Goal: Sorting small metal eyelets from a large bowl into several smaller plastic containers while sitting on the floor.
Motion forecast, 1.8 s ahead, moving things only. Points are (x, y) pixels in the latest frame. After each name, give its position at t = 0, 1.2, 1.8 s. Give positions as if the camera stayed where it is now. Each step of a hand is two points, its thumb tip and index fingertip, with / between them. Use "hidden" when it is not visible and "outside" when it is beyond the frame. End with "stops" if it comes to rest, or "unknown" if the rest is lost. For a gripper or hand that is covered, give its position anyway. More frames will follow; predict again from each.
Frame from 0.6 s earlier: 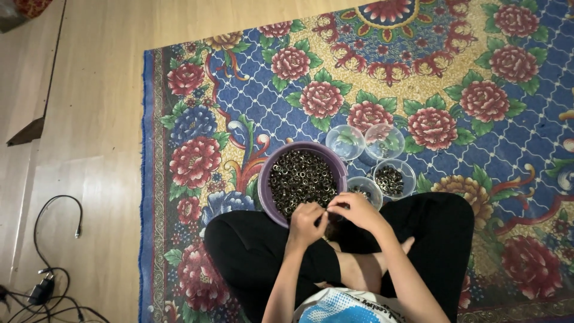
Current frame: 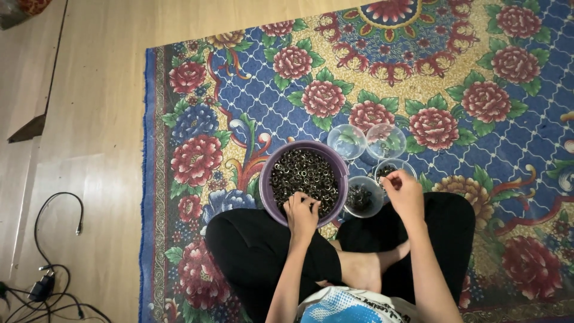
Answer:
small metal eyelet: hidden (325, 205) (368, 194)
right hand: (380, 181)/(387, 182) (330, 210)/(329, 206) (369, 196)/(369, 188)

